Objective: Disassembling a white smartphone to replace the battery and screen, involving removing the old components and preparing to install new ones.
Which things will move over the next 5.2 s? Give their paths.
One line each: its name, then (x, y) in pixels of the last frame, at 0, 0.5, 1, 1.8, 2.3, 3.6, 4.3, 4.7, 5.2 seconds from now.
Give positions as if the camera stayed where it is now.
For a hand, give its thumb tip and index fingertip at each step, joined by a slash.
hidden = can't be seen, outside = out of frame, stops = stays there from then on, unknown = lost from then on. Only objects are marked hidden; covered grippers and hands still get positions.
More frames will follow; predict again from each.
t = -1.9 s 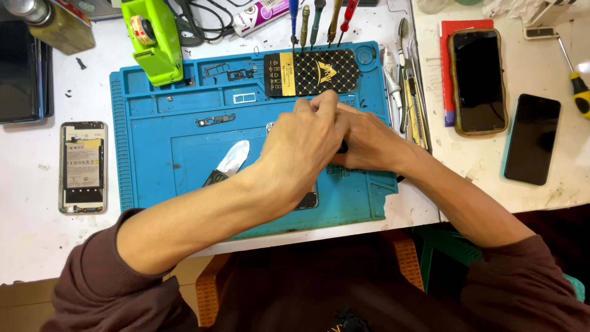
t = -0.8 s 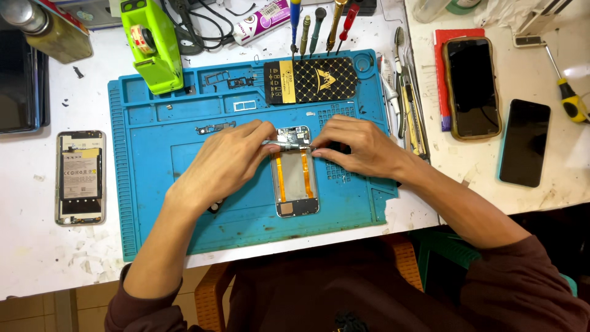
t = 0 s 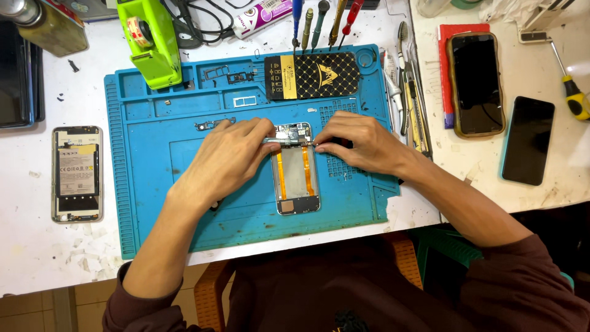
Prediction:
silver precision screwdriver: (273, 140) (277, 142) (280, 142) (280, 144) (280, 143) (230, 103) (165, 120) (142, 137) (145, 137)
left hand: (276, 143)/(271, 137) (282, 147)/(276, 140) (287, 147)/(280, 141) (285, 147)/(280, 140) (287, 145)/(281, 139) (222, 107)/(226, 109) (174, 122)/(161, 122) (149, 142)/(139, 137) (200, 119)/(192, 110)
right hand: (317, 146)/(315, 145) (315, 148)/(314, 147) (317, 145)/(317, 140) (317, 145)/(316, 143) (318, 144)/(316, 140) (323, 134)/(324, 138) (319, 119)/(319, 116) (324, 117)/(317, 114) (319, 128)/(315, 120)

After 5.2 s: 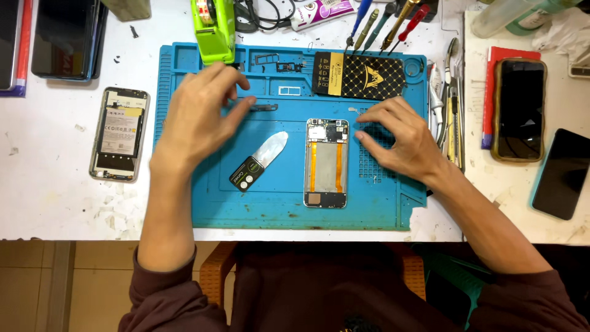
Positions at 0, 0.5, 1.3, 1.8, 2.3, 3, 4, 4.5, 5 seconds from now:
left hand: (250, 100)/(246, 90) (316, 146)/(312, 142) stops
right hand: (360, 128)/(357, 120) (363, 147)/(351, 118) (394, 153)/(364, 121) (403, 153)/(366, 120) (408, 159)/(365, 119) (413, 159)/(366, 118) (408, 153)/(365, 118) (406, 154)/(361, 121) (352, 205)/(370, 185)

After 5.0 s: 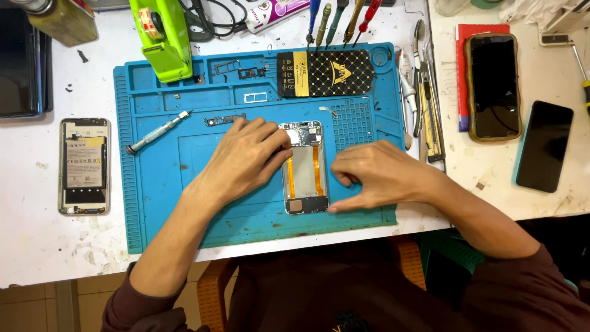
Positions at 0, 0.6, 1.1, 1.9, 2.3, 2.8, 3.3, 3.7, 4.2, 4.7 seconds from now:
silver precision screwdriver: (159, 132) (159, 132) (154, 135) (273, 185) (283, 185) hidden hidden hidden hidden hidden
opened phone chassis with orange flex cables: (303, 167) (302, 154) (301, 149) stops
left hand: (289, 152)/(283, 150) (283, 146)/(279, 143) (164, 129)/(152, 118) (266, 190)/(264, 186) (258, 183)/(268, 187) (304, 186)/(304, 194) (292, 195)/(326, 175) (290, 187)/(318, 170) (293, 193)/(323, 167) (299, 170)/(304, 169)
right hand: (332, 209)/(348, 186) (321, 199)/(342, 185) (320, 192)/(342, 181) (326, 197)/(335, 175) (325, 196)/(327, 177) (324, 196)/(328, 179) (327, 194)/(330, 177) (326, 195)/(345, 177) (325, 194)/(331, 177) (326, 198)/(338, 177)

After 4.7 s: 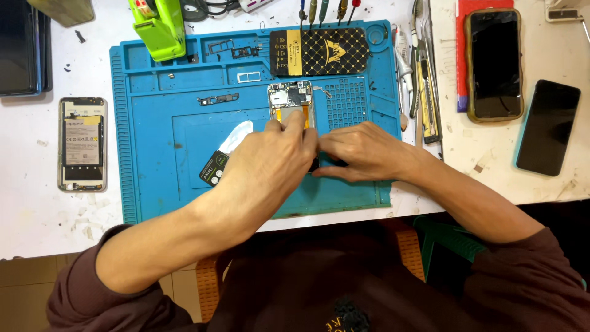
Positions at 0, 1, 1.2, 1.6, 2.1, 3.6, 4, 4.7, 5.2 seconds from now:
silver precision screwdriver: hidden (270, 152) (271, 155) (272, 154) (259, 156) hidden hidden hidden hidden
left hand: (286, 145)/(292, 144) (269, 155)/(251, 156) (270, 160)/(253, 158) (272, 159)/(257, 157) (254, 155)/(237, 156) (254, 164)/(270, 160) (239, 186)/(281, 154) (239, 189)/(279, 158) (239, 151)/(243, 150)
right hand: (315, 176)/(328, 155) (312, 174)/(315, 158) (310, 166)/(312, 159) (314, 157)/(311, 151) (310, 172)/(310, 152) (310, 175)/(322, 156) (310, 175)/(321, 155) (310, 174)/(318, 153) (309, 173)/(315, 154)

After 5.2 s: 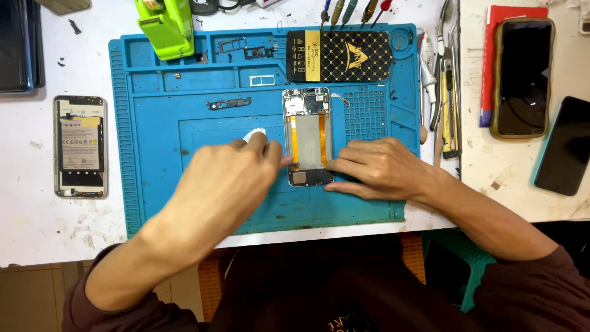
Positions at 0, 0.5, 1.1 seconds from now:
silver precision screwdriver: hidden (258, 165) (270, 165)
left hand: (253, 165)/(256, 163) (260, 169)/(246, 165) (268, 169)/(247, 171)

